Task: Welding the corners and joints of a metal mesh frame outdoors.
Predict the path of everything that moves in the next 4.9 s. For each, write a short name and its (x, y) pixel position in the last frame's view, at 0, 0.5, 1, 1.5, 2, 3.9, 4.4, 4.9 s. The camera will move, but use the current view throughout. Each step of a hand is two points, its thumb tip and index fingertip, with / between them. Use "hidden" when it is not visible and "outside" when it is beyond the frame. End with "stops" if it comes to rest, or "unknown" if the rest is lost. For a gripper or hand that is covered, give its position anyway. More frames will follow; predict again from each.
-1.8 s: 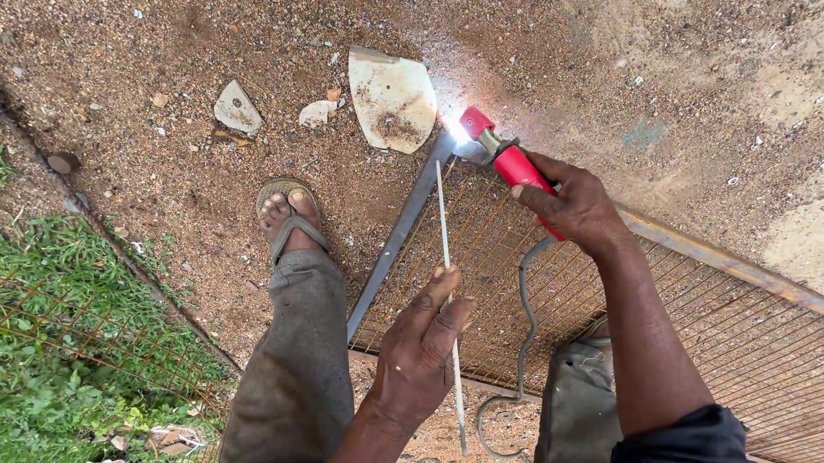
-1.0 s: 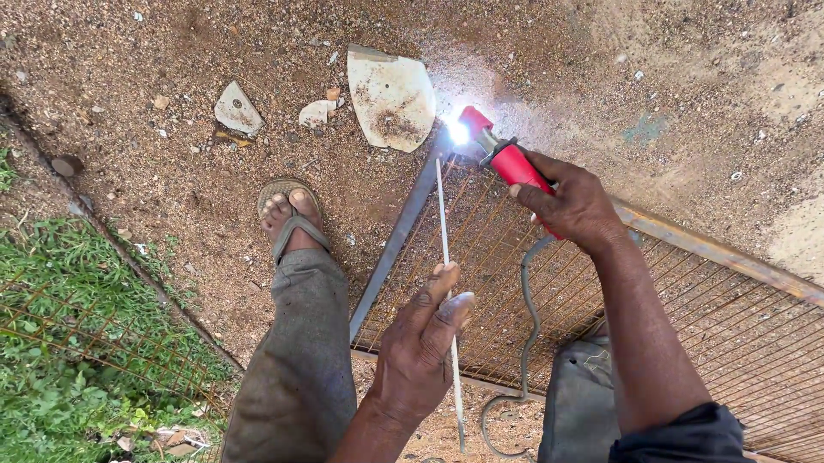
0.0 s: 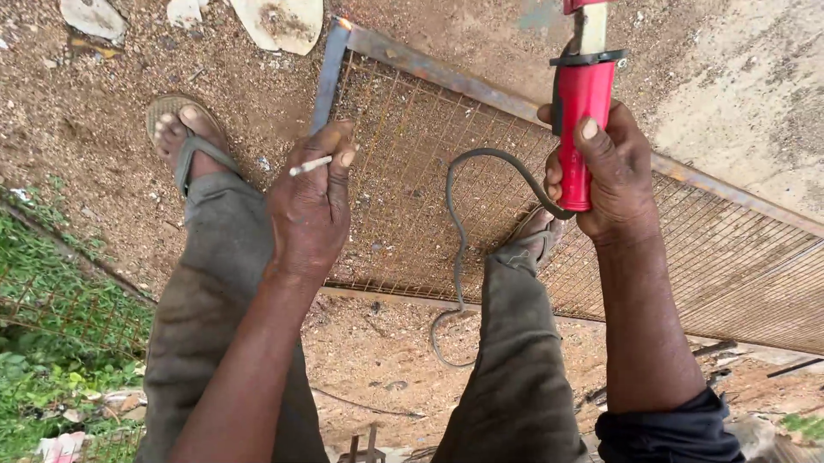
red electrode holder with cable: (586, 93) (658, 55) outside outside outside outside outside (587, 153)
long white welding rod: (313, 165) (369, 179) (379, 140) outside outside outside outside (547, 44)
left hand: (351, 150)/(347, 126) (375, 201)/(367, 176) (390, 157)/(377, 130) outside outside outside unknown
right hand: (591, 121)/(574, 104) (621, 78)/(641, 52) outside outside outside outside outside (565, 195)/(561, 155)

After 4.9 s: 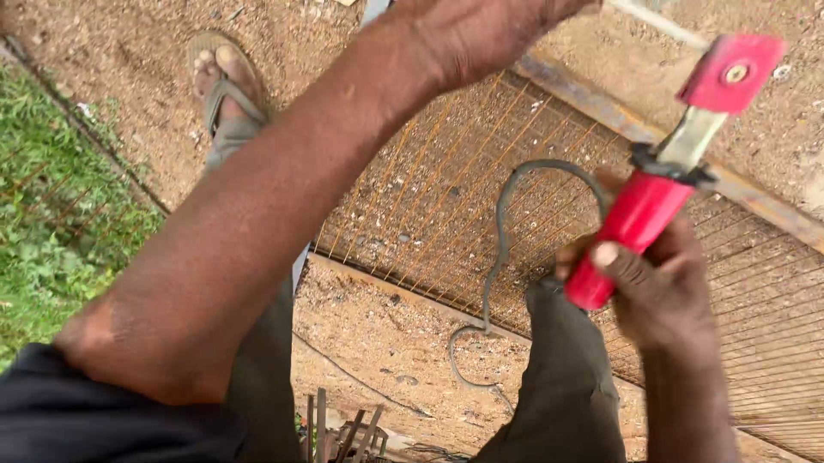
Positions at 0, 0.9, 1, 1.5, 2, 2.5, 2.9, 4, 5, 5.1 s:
red electrode holder with cable: (661, 186) (487, 318) (497, 318) (537, 337) (514, 323) (499, 309) (503, 308) stops
long white welding rod: (644, 15) (457, 112) (464, 113) (518, 149) (495, 124) (467, 111) (478, 125) stops
left hand: (595, 4)/(570, 13) (461, 399)/(460, 303) (468, 399)/(472, 299) (470, 403)/(480, 294) (482, 407)/(482, 306) (480, 386)/(471, 295) (479, 392)/(474, 300) (485, 390)/(478, 298) stops
right hand: (608, 240)/(623, 182) (457, 333)/(482, 315) (460, 339)/(483, 316) (466, 297)/(481, 278) (472, 334)/(494, 321) (460, 326)/(483, 309) (464, 324)/(491, 304) stops

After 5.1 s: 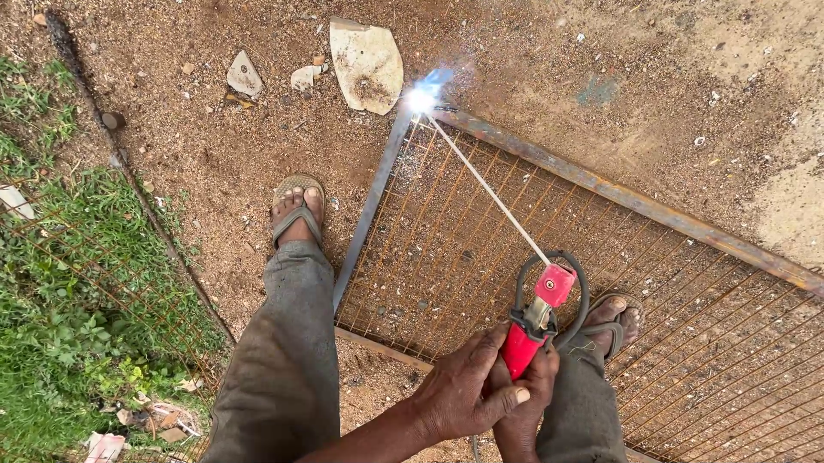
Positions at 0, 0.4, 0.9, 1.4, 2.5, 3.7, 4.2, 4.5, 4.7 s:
red electrode holder with cable: (529, 332) (527, 330) (527, 331) (526, 329) (522, 327) hidden hidden hidden outside
long white welding rod: (487, 186) (486, 186) (484, 189) (482, 186) (479, 186) hidden hidden hidden outside

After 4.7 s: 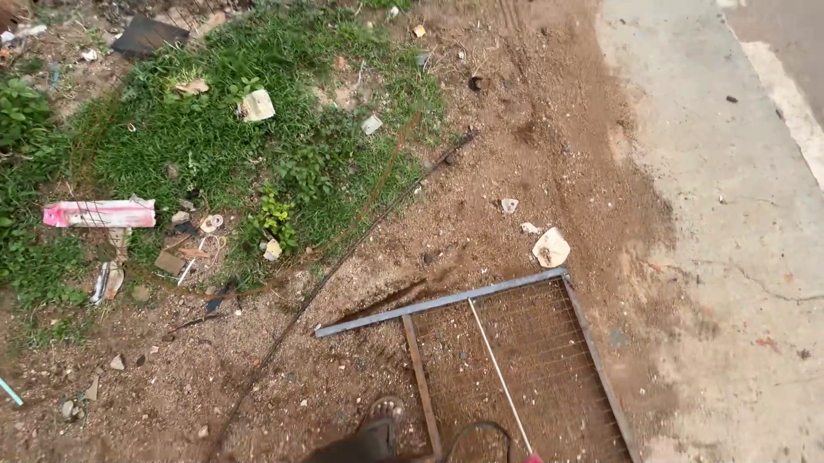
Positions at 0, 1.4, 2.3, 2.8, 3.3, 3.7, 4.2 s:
red electrode holder with cable: (533, 458) (407, 422) stops
long white welding rod: (500, 376) (421, 350) stops
right hand: (476, 431)/(497, 420) (389, 431)/(397, 430) stops

